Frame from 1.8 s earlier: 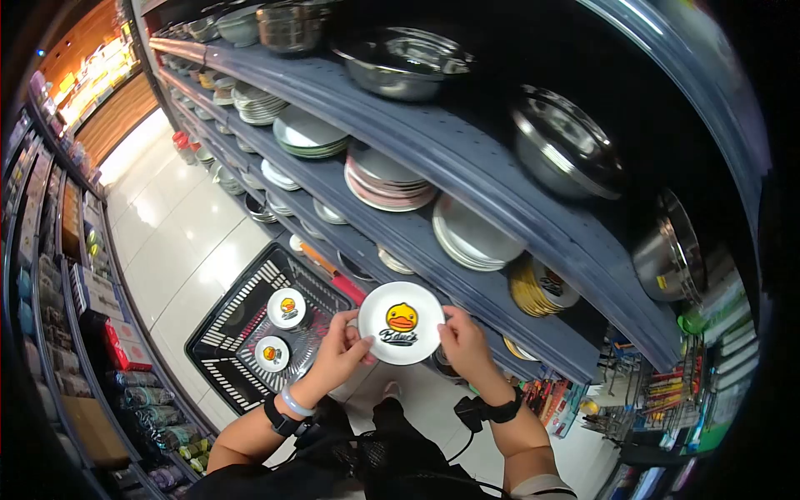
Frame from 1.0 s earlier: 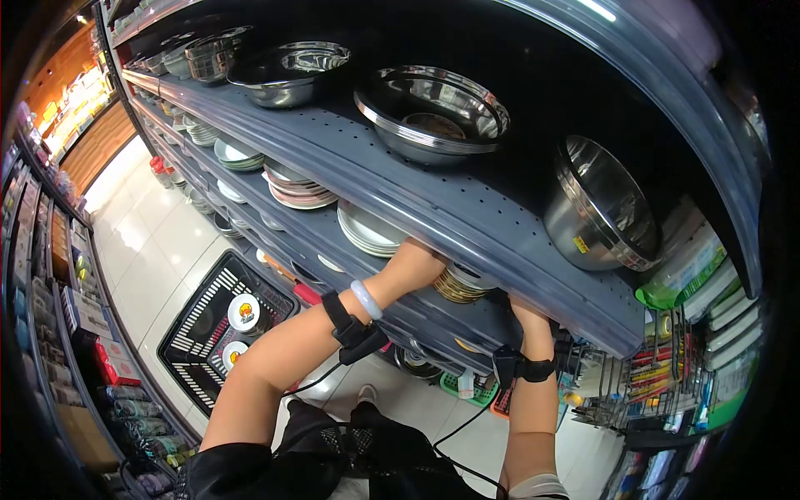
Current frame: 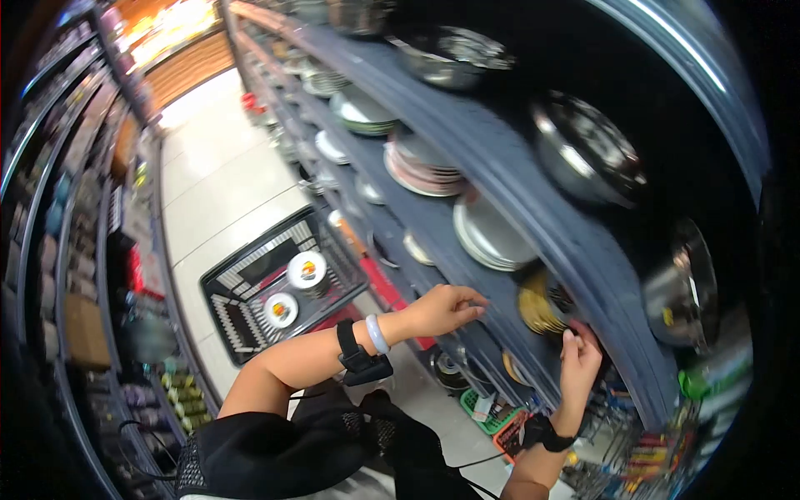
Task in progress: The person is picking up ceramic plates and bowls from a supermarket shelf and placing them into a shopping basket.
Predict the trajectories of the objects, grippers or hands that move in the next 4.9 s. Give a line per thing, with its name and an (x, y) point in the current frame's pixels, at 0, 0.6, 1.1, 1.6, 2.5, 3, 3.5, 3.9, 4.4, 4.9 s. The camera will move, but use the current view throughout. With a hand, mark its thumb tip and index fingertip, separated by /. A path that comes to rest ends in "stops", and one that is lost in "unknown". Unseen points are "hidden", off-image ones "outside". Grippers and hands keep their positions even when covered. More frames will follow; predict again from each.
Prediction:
white duck-print plate: (281, 310) (281, 310) (281, 312) (281, 312) (308, 268) (516, 295) (562, 305) (560, 304) (561, 292) (561, 292)
left hand: (478, 307)/(483, 296) (263, 303)/(267, 304) (273, 317)/(270, 318) (275, 316)/(274, 319) (285, 281)/(280, 265) (477, 288)/(482, 263) (556, 273)/(564, 264) (556, 271)/(564, 261) (477, 311)/(480, 304) (272, 310)/(277, 310)
right hand: (566, 332)/(569, 320) (297, 290)/(299, 284) (290, 310)/(297, 306) (289, 307)/(299, 303) (339, 272)/(346, 263) (542, 323)/(552, 310) (586, 320)/(585, 325) (581, 320)/(588, 309) (560, 327)/(563, 318) (313, 288)/(317, 281)

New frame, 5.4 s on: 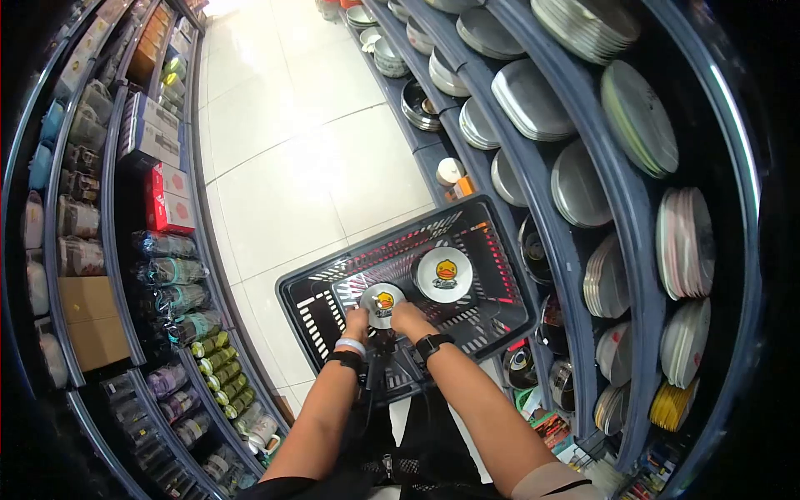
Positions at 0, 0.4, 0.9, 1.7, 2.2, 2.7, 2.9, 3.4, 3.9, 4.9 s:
white duck-print plate: (382, 304) (383, 306) (375, 308) (667, 426) (679, 414) (676, 407) (687, 412) stops
left hand: (366, 306)/(359, 300) (368, 304)/(367, 300) (353, 315)/(344, 296) (662, 429)/(674, 402) (695, 401)/(691, 399) (690, 394)/(694, 384) (675, 417)/(681, 400) (437, 397)/(435, 385) (405, 330)/(408, 323) (420, 291)/(409, 272)
right hand: (395, 313)/(402, 302) (398, 309)/(407, 297) (399, 314)/(411, 302) (666, 440)/(676, 425) (683, 419)/(689, 408) (681, 411)/(691, 400) (680, 428)/(689, 422) (587, 443)/(591, 433) (488, 337)/(490, 326) (472, 280)/(477, 271)

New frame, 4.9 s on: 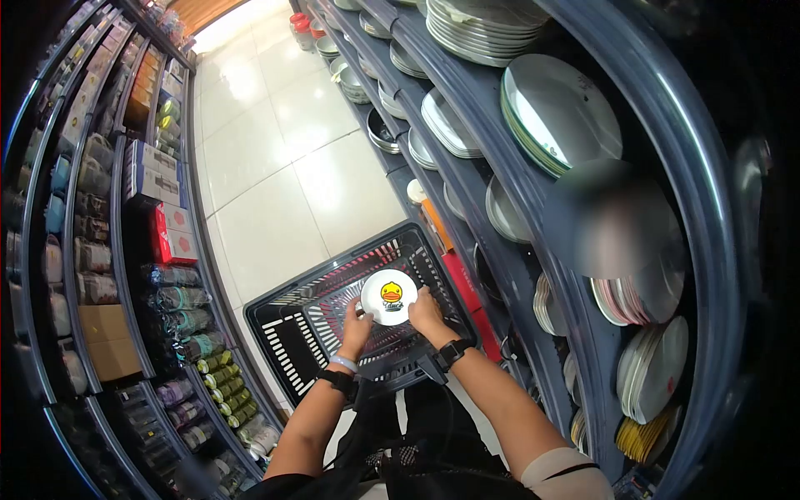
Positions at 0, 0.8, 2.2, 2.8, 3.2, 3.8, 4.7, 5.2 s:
white duck-print plate: (389, 296) (472, 445) (623, 453) (627, 462) stops
white duck-print plate: hidden (391, 297) (391, 297) (391, 297) (391, 297) (391, 297) (387, 299) (417, 387)
left hand: (369, 312)/(359, 295) (436, 466)/(431, 439) (621, 458)/(627, 443) (529, 468)/(534, 456) (389, 426)/(390, 417) (356, 342)/(360, 336) (367, 315)/(358, 300) (384, 397)/(377, 376)
right hand: (415, 301)/(422, 291) (505, 455)/(519, 440) (626, 462)/(626, 457) (611, 490)/(616, 484) (516, 457)/(522, 448) (408, 338)/(414, 330) (415, 300)/(419, 294) (454, 389)/(460, 376)

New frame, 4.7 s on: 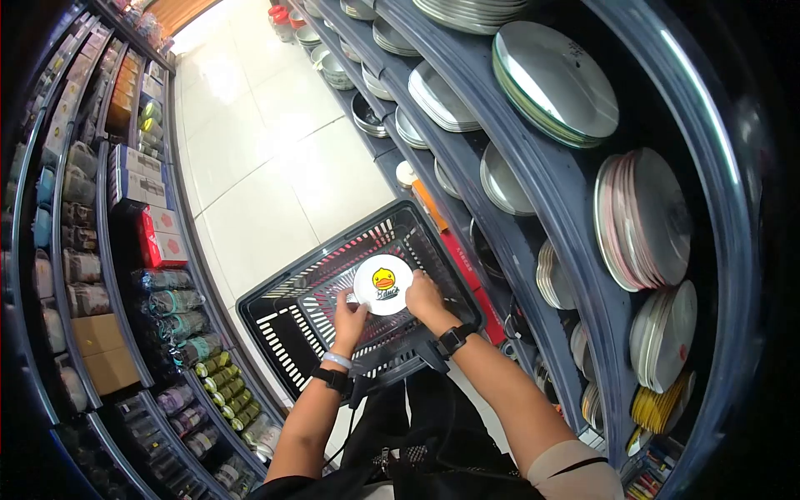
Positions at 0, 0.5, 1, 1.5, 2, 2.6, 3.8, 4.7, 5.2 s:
white duck-print plate: (384, 284) (424, 368) (586, 463) (643, 440) stops
white duck-print plate: hidden (388, 280) (388, 280) (388, 280) (388, 280) (388, 280) (387, 280) (387, 310) (506, 433)
left hand: (365, 302)/(354, 287) (390, 387)/(380, 365) (563, 472)/(574, 454) (645, 438)/(639, 435) (638, 427)/(641, 418) (551, 450)/(556, 440) (367, 296)/(358, 283) (364, 333)/(348, 311) (470, 446)/(468, 425)
right hand: (414, 283)/(417, 276) (463, 374)/(468, 359) (591, 474)/(606, 461) (643, 446)/(649, 437) (646, 445)/(652, 436) (634, 462)/(638, 454) (409, 284)/(417, 277) (426, 309)/(430, 296) (535, 440)/(545, 429)

